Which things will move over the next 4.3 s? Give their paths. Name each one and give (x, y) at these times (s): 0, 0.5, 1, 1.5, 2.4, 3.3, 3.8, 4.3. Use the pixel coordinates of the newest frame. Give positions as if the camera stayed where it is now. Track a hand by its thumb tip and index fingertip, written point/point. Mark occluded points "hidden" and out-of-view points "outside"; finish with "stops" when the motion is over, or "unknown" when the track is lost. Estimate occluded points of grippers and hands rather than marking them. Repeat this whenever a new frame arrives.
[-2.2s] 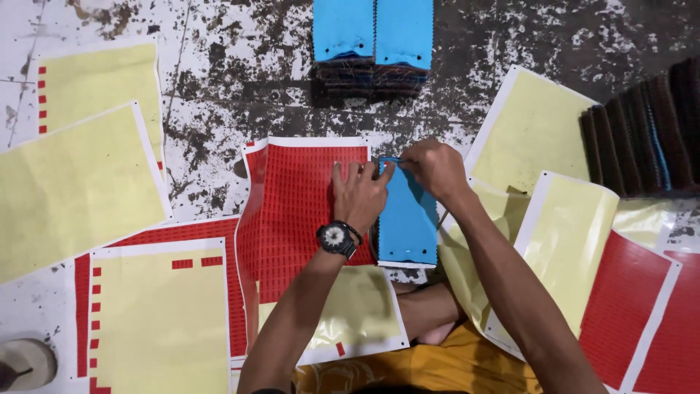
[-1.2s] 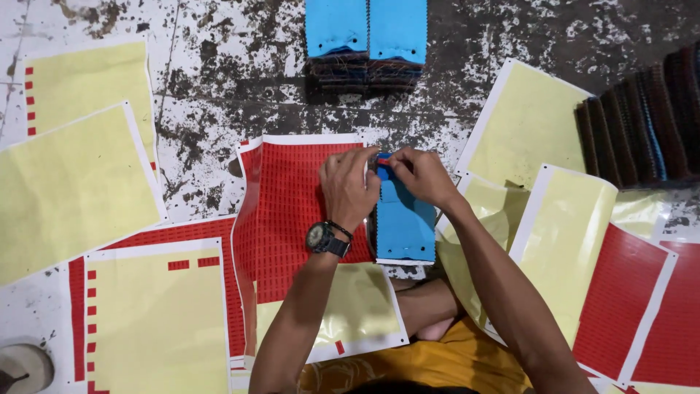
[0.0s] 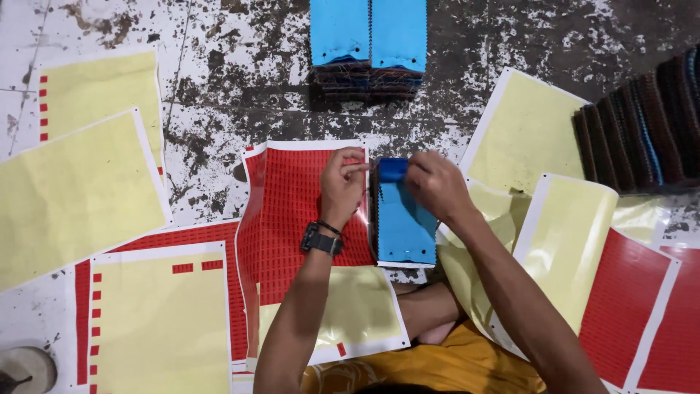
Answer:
small red sticker: (369, 169) (384, 179) (394, 163) (388, 166) hidden hidden hidden hidden
small red sticker: hidden hidden hidden hidden (360, 155) (391, 179) (389, 165) hidden
left hand: (354, 174)/(362, 155) (369, 177)/(380, 156) (371, 183)/(378, 166) (367, 177)/(375, 172) (353, 173)/(359, 150) (369, 176)/(386, 155) (347, 174)/(350, 165) (376, 176)/(387, 168)
right hand: (408, 174)/(410, 178) (394, 180)/(392, 179) (405, 166)/(402, 168) (396, 168)/(396, 170) (404, 192)/(404, 186) (402, 184)/(397, 183) (398, 167)/(395, 168) (396, 169)/(396, 169)

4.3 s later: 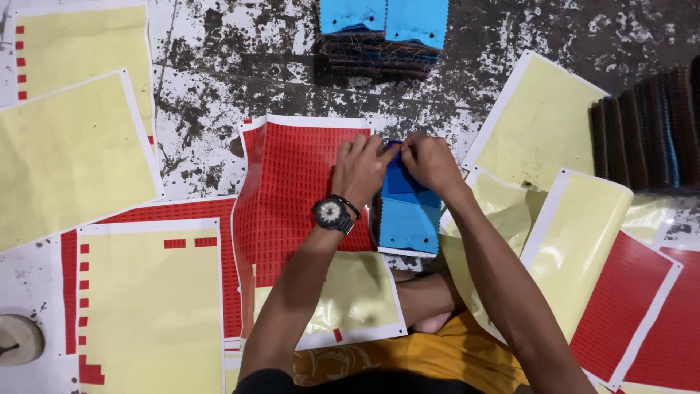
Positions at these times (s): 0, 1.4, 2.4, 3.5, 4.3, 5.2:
small red sticker: hidden (387, 182) (398, 152) hidden hidden hidden
small red sticker: hidden (382, 189) hidden (384, 179) (401, 152) hidden
left hand: (382, 159)/(394, 151) (402, 139)/(406, 132) (393, 153)/(385, 134) (387, 130)/(398, 129) (397, 152)/(392, 133) (385, 131)/(390, 126)
right hand: (403, 152)/(402, 152) (400, 176)/(395, 171) (406, 161)/(411, 152) (391, 178)/(387, 177) (405, 154)/(404, 155) (402, 189)/(401, 177)

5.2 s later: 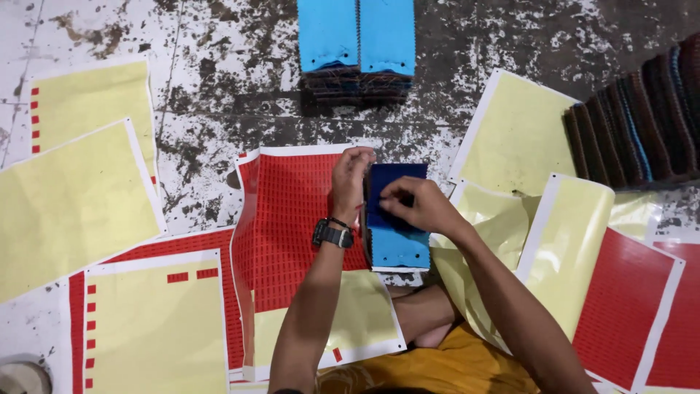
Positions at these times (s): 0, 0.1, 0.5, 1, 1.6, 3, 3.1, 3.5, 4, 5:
half-used yellow sheet of red stickers: (591, 277) (591, 277) (591, 277) (591, 277) (591, 277) (591, 277) (591, 277) (591, 277) (576, 288) (572, 258)
small red sticker: (360, 206) (368, 206) (378, 198) (382, 172) (381, 171) hidden hidden hidden hidden hidden
left hand: (365, 154)/(370, 149) (370, 152)/(381, 148) (372, 156)/(375, 149) (370, 177)/(371, 158) (367, 170)/(358, 156) (381, 162)/(386, 181) (380, 163)/(387, 182) (391, 179)/(388, 173) (589, 309)/(612, 315) (544, 314)/(547, 310)
right hand: (384, 206)/(383, 195) (382, 202)/(379, 196) (385, 203)/(382, 201) (393, 179)/(387, 179) (401, 171)/(402, 169) (398, 240)/(394, 231) (399, 265)/(393, 253) (413, 296)/(418, 262) (519, 318)/(546, 302) (559, 319)/(573, 325)

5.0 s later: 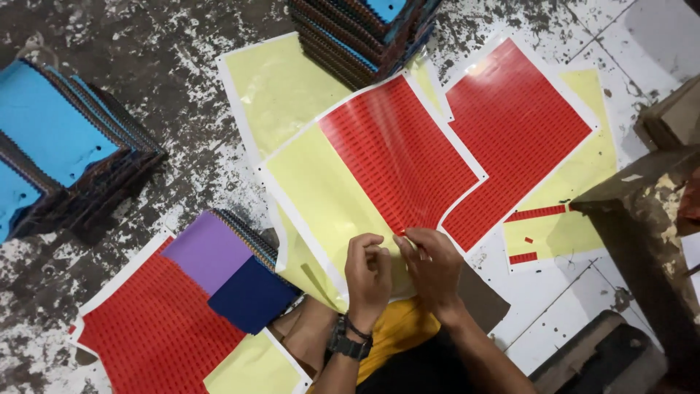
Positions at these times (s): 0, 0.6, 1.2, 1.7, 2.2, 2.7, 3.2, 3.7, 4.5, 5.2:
half-used yellow sheet of red stickers: (366, 186) (363, 190) (362, 193) (365, 195) (368, 195) (373, 195) (373, 197) (375, 198) (376, 194) (381, 202)
small red sticker: hidden hidden hidden hidden (389, 228) (373, 222) (374, 227) stops
small red sticker: hidden hidden (377, 227) (365, 215) (371, 220) (360, 218) (357, 221) (357, 228) stops
small red sticker: (399, 233) (378, 222) (367, 215) (361, 206) (358, 200) (342, 201) (328, 202) (331, 206) stops
left hand: (381, 248)/(383, 241) (382, 244)/(376, 222) (381, 246)/(365, 215) (381, 242)/(354, 205) (389, 239)/(356, 202) (376, 227)/(349, 203) (323, 231)/(313, 203) (327, 233)/(319, 206) (322, 230)/(318, 203) (317, 228)/(318, 206)
right hand: (397, 238)/(408, 235) (393, 232)/(401, 233) (389, 230)/(399, 225) (388, 226)/(404, 215) (403, 240)/(396, 227) (389, 221)/(398, 216) (351, 272)/(367, 237) (387, 217)/(393, 216) (383, 210)/(395, 201) (394, 221)/(400, 215)

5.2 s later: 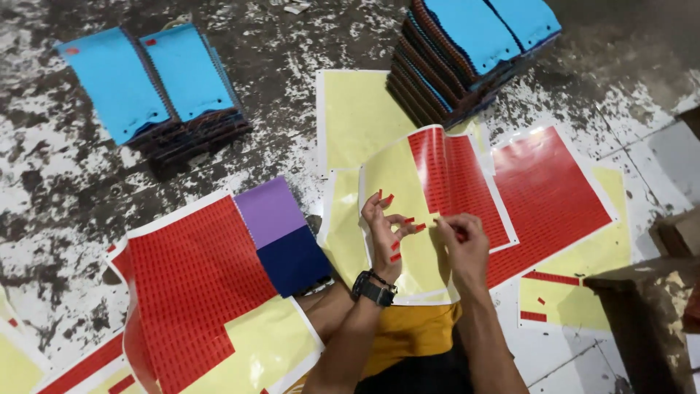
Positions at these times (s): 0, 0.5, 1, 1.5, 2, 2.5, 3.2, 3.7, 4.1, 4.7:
half-used yellow sheet of red stickers: (429, 210) (440, 198) stops
small red sticker: (420, 227) (410, 217) (307, 252) (273, 197) (246, 197) (246, 197) (246, 197) hidden hidden hidden
small red sticker: (409, 220) (399, 208) hidden hidden hidden hidden hidden (236, 201) (247, 198) hidden
small red sticker: (389, 198) (374, 192) (284, 225) hidden hidden hidden hidden hidden hidden hidden
small red sticker: (380, 194) (359, 191) hidden hidden hidden hidden hidden hidden hidden hidden
small red sticker: (396, 257) (382, 254) (291, 304) hidden hidden hidden hidden hidden hidden hidden
small red sticker: (395, 245) (380, 241) hidden hidden hidden hidden hidden hidden hidden hidden
small red sticker: hidden (380, 265) (290, 319) hidden hidden hidden hidden hidden hidden hidden
left hand: (377, 208)/(378, 195) (358, 203)/(361, 192) (271, 246)/(305, 246) (240, 237)/(227, 217) (233, 213)/(235, 209) (239, 210)/(241, 202) (235, 216)/(224, 198) (237, 219)/(228, 196) (242, 220)/(227, 189) (233, 211)/(245, 202)
right hand: (438, 226)/(444, 224) (399, 254)/(418, 239) (319, 255)/(313, 251) (278, 199)/(280, 196) (255, 197)/(252, 197) (253, 199)/(257, 201) (251, 192)/(253, 191) (248, 207)/(245, 200) (256, 197)/(253, 198) (259, 201)/(259, 199)

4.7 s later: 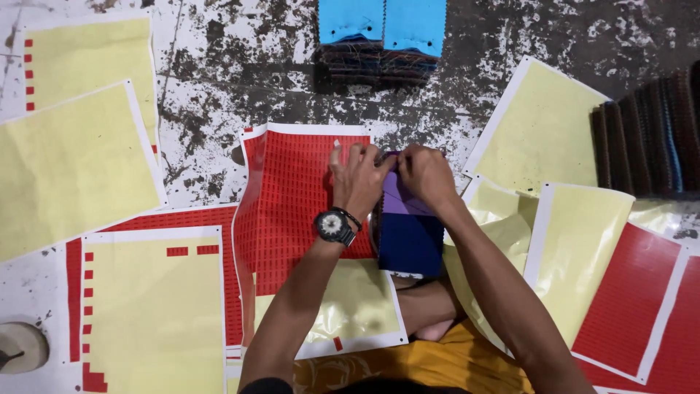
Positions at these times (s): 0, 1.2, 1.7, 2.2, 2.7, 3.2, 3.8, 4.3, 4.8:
small red sticker: hidden hidden hidden hidden (379, 164) (398, 176) (396, 159) (397, 160) hidden
left hand: (375, 165)/(390, 161) (375, 168)/(390, 145) (372, 171)/(383, 165) (380, 169)/(389, 166) (362, 162)/(368, 143) (381, 164)/(388, 143) (377, 170)/(391, 163) (377, 169)/(389, 157) (372, 150)/(378, 138)
right hand: (400, 166)/(399, 164) (403, 173)/(400, 170) (401, 161)/(399, 162) (413, 163)/(408, 145) (413, 198)/(418, 194) (409, 179)/(405, 175) (404, 165)/(399, 165) (416, 161)/(408, 148) (408, 211)/(411, 205)

